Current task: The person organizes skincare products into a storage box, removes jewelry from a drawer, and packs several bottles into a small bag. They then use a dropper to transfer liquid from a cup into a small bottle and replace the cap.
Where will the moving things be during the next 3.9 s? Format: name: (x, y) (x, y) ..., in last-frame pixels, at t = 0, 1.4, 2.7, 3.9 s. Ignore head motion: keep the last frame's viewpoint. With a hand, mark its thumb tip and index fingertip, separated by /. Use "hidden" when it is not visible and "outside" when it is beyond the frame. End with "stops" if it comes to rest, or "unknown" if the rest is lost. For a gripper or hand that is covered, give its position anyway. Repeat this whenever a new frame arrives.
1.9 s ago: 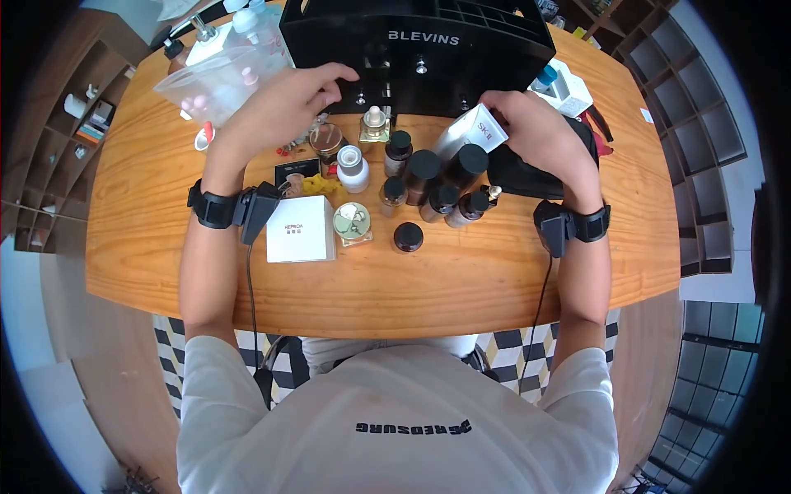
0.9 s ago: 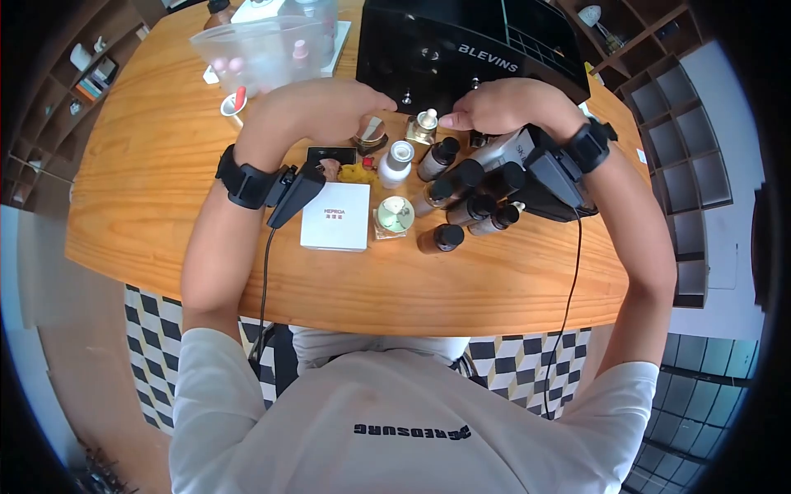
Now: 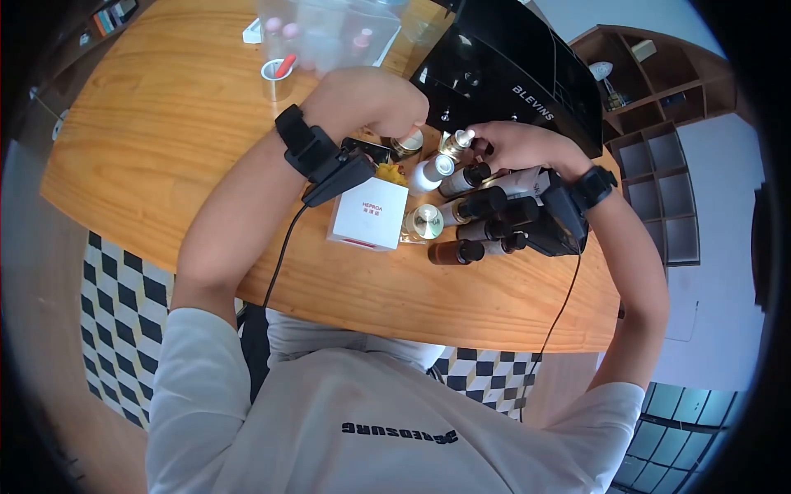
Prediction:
clear plastic zip pouch: (328, 30) (328, 30) (328, 30) (341, 14)
left hand: (385, 123)/(393, 130) (405, 88)/(429, 88) (384, 101)/(387, 117) (262, 4)/(281, 1)
right hand: (488, 176)/(471, 164) (605, 192)/(599, 189) (600, 235)/(587, 236) (276, 80)/(269, 54)

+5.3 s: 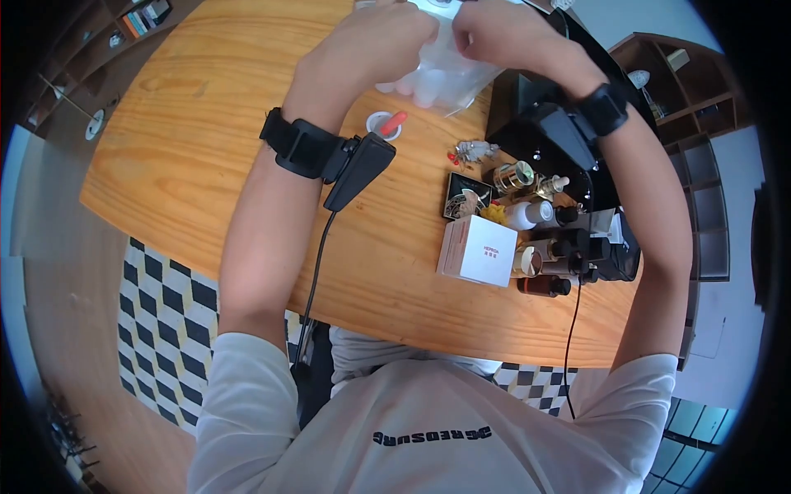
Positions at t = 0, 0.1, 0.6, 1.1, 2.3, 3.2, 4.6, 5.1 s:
clear plastic zip pouch: (442, 69) (447, 68) (429, 70) (440, 69) (411, 69) (435, 73) (410, 64) (428, 64)
frosted travel squeeze tube: hidden hidden hidden hidden (411, 87) (406, 107) stops
left hand: (403, 42)/(414, 45) (411, 39)/(421, 39) (420, 42)/(431, 34) (403, 48)/(411, 47) (393, 24)/(418, 23) (398, 32)/(411, 30) (376, 13)/(391, 5) (388, 22)/(387, 13)
right hand: (471, 41)/(475, 41) (497, 19)/(497, 18) (468, 75)/(465, 69) (464, 41)/(466, 41) (446, 61)/(460, 54) (422, 32)/(428, 31) (398, 22)/(401, 15) (399, 32)/(404, 25)

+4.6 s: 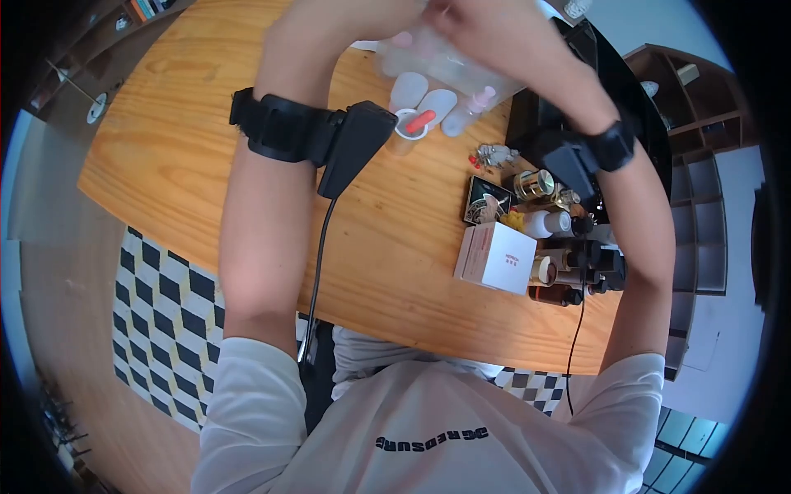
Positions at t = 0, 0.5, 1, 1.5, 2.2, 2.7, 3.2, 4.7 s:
clear plastic zip pouch: (442, 62) (457, 63) (461, 55) (469, 30) (457, 50) (453, 50) (454, 65) hidden
small bottle with round pink cap: hidden hidden hidden hidden (408, 40) (405, 41) (405, 38) (363, 84)
left hand: (416, 5)/outside (422, 17)/(421, 7) (429, 22)/(433, 6) outside (410, 7)/outside (418, 18)/(424, 7) (407, 20)/(404, 14) outside
right hand: (434, 18)/(436, 11) (432, 28)/(436, 21) outside (395, 63)/(407, 54) outside outside (422, 16)/(412, 7) (372, 55)/(373, 45)

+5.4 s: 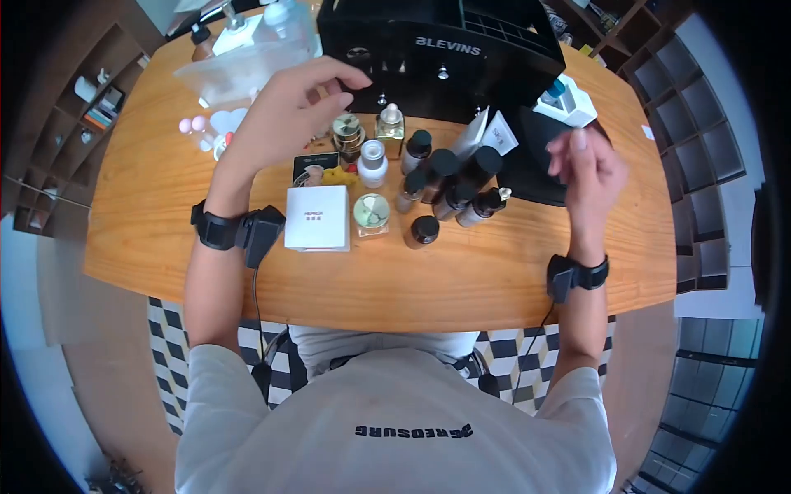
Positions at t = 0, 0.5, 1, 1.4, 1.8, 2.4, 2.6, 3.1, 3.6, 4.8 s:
left hand: (342, 98)/(359, 86) (304, 110)/(321, 112) (305, 110)/(293, 136) (317, 120)/(308, 132) (341, 153)/(354, 94) (350, 149)/(356, 106) (349, 143)/(357, 105) (339, 146)/(346, 114) (341, 148)/(347, 113) (391, 123)/(398, 106)
right hand: (569, 130)/(549, 145) (511, 188)/(534, 205) (506, 195)/(531, 208) (493, 214)/(518, 220) (486, 223)/(511, 224) unknown

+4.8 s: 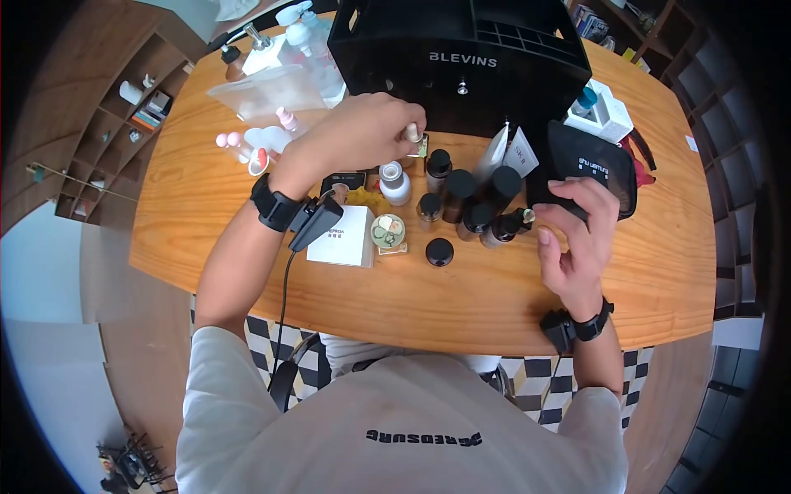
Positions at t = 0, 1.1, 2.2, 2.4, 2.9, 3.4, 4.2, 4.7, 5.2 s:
square gold dropper bottle: (417, 140) outside hidden hidden hidden hidden hidden hidden hidden
left hand: (411, 143)/(418, 125) outside (389, 52)/(387, 36) (350, 127)/(346, 124) (339, 173)/(335, 169) (348, 226)/(348, 208) (346, 194)/(346, 182) (349, 188)/(350, 181) (341, 177)/(342, 174)
right hand: (539, 224)/(543, 212) (552, 223)/(556, 203) (557, 224)/(555, 208) (561, 227)/(557, 210) (571, 214)/(562, 202) (563, 211)/(560, 204) (544, 190)/(554, 159) (546, 178)/(545, 167) (544, 166)/(550, 154)

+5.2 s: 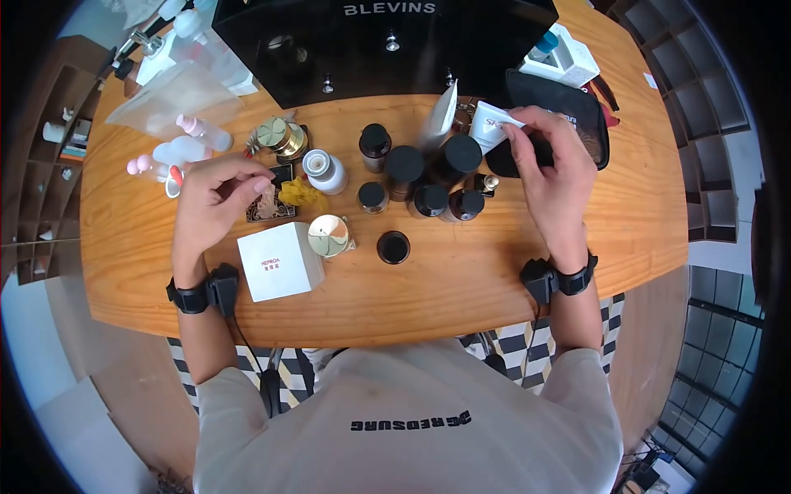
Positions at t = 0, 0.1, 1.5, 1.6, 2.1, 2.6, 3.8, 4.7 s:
tiny gold-capped bottle: (487, 184) (487, 184) outside hidden hidden hidden hidden hidden
left hand: (263, 181)/(264, 176) (263, 179)/(263, 176) outside outside outside outside (279, 146)/(290, 114) (277, 157)/(284, 122)
right hand: (506, 128)/(513, 115) (510, 126)/(517, 114) (570, 207)/(584, 158) (562, 200)/(574, 161) (540, 189)/(544, 165) (527, 196)/(531, 178) (503, 197)/(502, 195) (491, 206)/(489, 200)

